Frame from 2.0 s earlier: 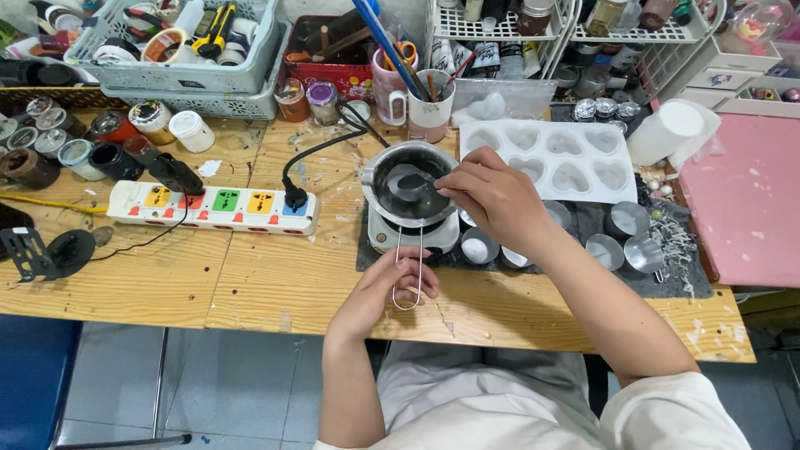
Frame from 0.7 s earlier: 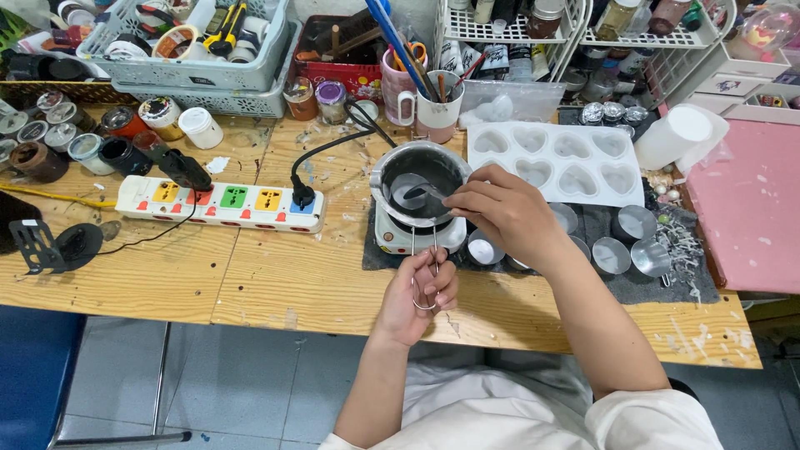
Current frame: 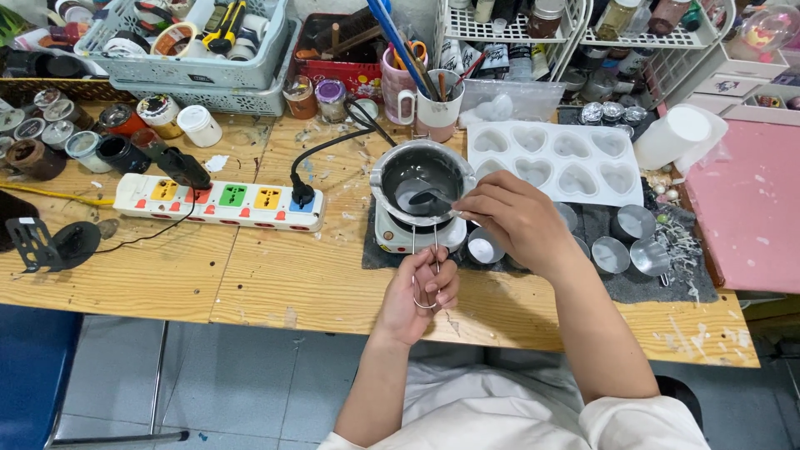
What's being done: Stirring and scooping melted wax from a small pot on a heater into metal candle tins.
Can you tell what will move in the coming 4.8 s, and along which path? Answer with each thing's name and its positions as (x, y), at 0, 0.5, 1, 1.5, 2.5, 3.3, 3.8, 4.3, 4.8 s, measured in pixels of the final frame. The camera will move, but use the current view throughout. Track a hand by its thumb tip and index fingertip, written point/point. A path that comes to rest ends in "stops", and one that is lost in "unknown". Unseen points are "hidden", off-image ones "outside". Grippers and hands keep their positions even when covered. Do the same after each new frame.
metal spoon: (446, 202) (443, 198) (444, 195) (450, 196) (441, 200) (440, 196) (445, 194) (455, 192) (463, 186)
small round metal candle tin: (415, 196) (409, 192) (414, 183) (421, 179) (411, 186) (421, 182) (422, 181) (432, 183) (432, 186)
right hand: (471, 221)/(461, 205) (460, 214)/(456, 201) (457, 216)/(453, 202) (461, 210)/(459, 198) (460, 220)/(452, 205) (452, 215)/(448, 203) (459, 211)/(456, 201) (463, 202)/(463, 196) (476, 193)/(474, 191)

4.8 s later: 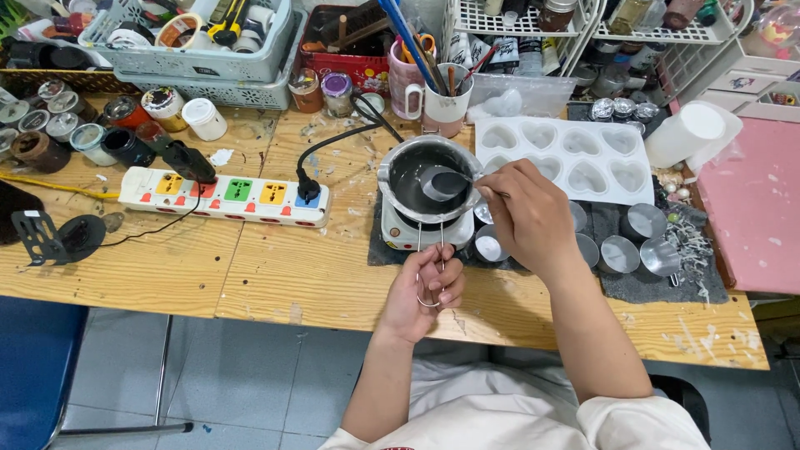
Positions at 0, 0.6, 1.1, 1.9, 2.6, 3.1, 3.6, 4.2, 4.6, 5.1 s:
metal spoon: (470, 183) (454, 188) (455, 177) (451, 175) (460, 176) (462, 174) (468, 178) (477, 165) (473, 161) (455, 176)
small round metal candle tin: (439, 183) (432, 179) (432, 168) (425, 147) (423, 149) (426, 161) (424, 181) (420, 173) (416, 168) (418, 154)
left hand: (430, 248)/(443, 260) (431, 248)/(445, 261) (433, 247)/(442, 259) (387, 241)/(416, 249) (390, 242)/(419, 253) stops
right hand: (483, 190)/(482, 188) (464, 194)/(464, 190) (467, 190)/(466, 181) (463, 198)/(457, 180) (476, 211)/(465, 190) (477, 181)/(472, 177) (505, 155)/(492, 163) (515, 150)/(504, 156) (502, 155)/(495, 157) (461, 190)/(458, 179)

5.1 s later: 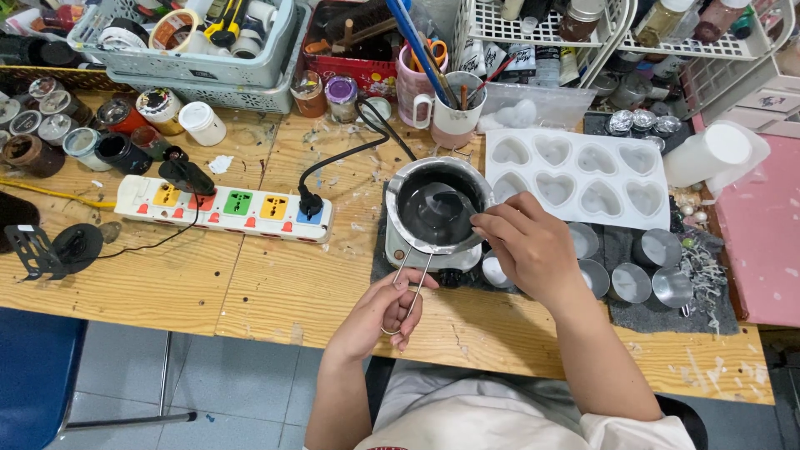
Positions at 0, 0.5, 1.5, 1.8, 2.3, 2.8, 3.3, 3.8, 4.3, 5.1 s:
metal spoon: (472, 215) (471, 216) (470, 231) (472, 241) (471, 228) (473, 227) (468, 231) (479, 223) (484, 240) (497, 228)
left hand: (403, 277)/(433, 287) (404, 277)/(433, 287) (421, 303)/(428, 299) (421, 304)/(428, 298) (420, 302)/(428, 298) (421, 298)/(430, 297) (422, 296)/(430, 295) stops
right hand: (478, 229)/(476, 219) (477, 230)/(476, 219) (488, 260)/(478, 245) (482, 252)/(479, 243) (513, 223)/(499, 225) (511, 231)/(497, 228) (501, 238)/(491, 236) (529, 216)/(511, 219) (522, 249)/(511, 245) (557, 221)/(537, 223)

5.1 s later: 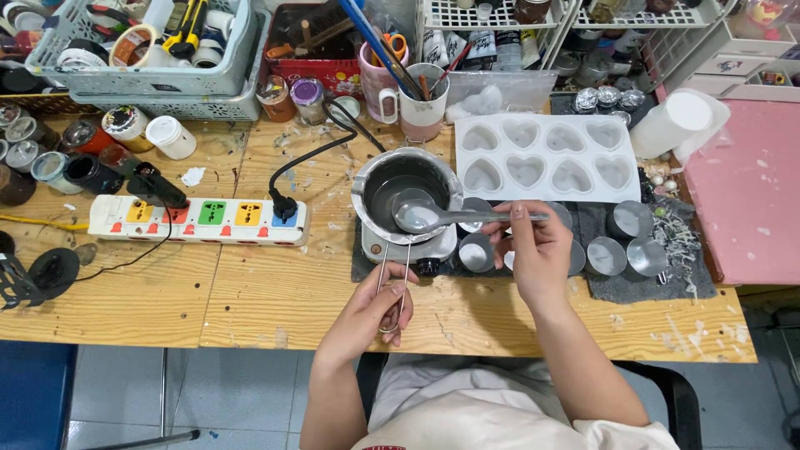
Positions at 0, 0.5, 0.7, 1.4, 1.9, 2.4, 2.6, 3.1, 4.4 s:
small metal melting pot with wire handle: (406, 199) (414, 202) (415, 204) (421, 206) (422, 207) (417, 201) stops
metal spoon: (466, 216) (447, 225) (445, 224) (457, 228) (461, 226) (455, 221) (456, 218) (455, 213) (444, 206)
small round metal candle tin: (412, 207) (418, 194) stops
left hand: (398, 284)/(414, 282) (401, 295)/(412, 288) (400, 302)/(410, 290) (402, 311)/(411, 296) (403, 312)/(412, 296) (406, 303)/(417, 289) (408, 295)/(418, 286) (412, 292)/(427, 279) (414, 290)/(431, 276)
right hand: (521, 205)/(504, 209) (471, 245)/(461, 233) (464, 247)/(457, 232) (491, 224)/(479, 224) (505, 215)/(490, 219) (501, 213)/(486, 216) (501, 218)/(486, 217) (502, 204)/(487, 206) (462, 232)/(454, 215)

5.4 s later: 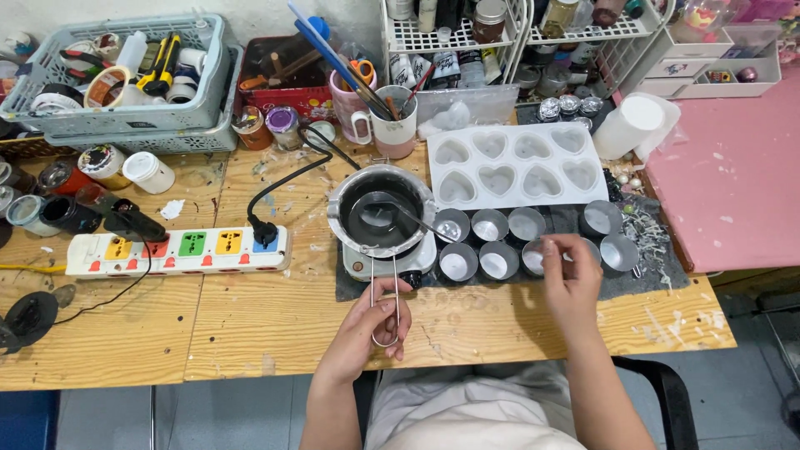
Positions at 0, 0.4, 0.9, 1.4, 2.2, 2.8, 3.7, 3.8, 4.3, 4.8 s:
metal tweezers: (638, 260) (638, 260) (633, 260) (651, 244) (570, 207) (406, 217) (433, 185) (478, 175) (712, 188) (682, 209)
right hand: (548, 244)/(547, 240) (663, 239)/(667, 239) (634, 248)/(641, 243) (653, 242)/(658, 241) (565, 197)/(568, 198) (399, 216)/(403, 197) (432, 171)/(434, 162) (481, 157)/(486, 148) (716, 183)/(728, 175) (684, 197)/(695, 199)

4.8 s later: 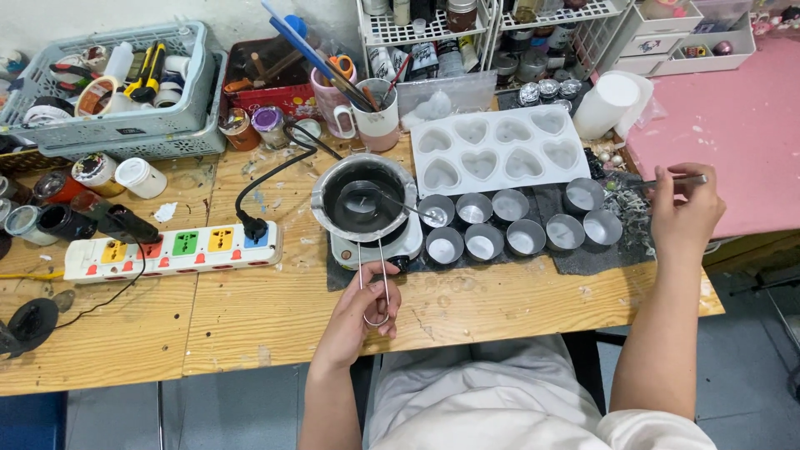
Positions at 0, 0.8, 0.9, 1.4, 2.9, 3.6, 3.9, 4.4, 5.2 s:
metal spoon: (398, 204) (398, 204) (398, 204) (398, 204) (401, 192) (404, 186) (389, 207) (411, 183) (402, 186)
small round metal candle tin: (360, 199) (360, 199) (360, 199) (360, 199) (367, 206) (354, 215) (357, 204) (354, 207) (359, 216)
metal tweezers: (660, 183) (663, 214) (654, 227) (618, 252) stops
right hand: (664, 172)/(674, 173) (652, 210)/(655, 204) (642, 223)/(646, 214) (630, 225)/(629, 215) (413, 190)/(410, 186) (423, 175)/(421, 176) (392, 207)/(387, 199) (433, 164)/(430, 168) (425, 179)/(421, 178)

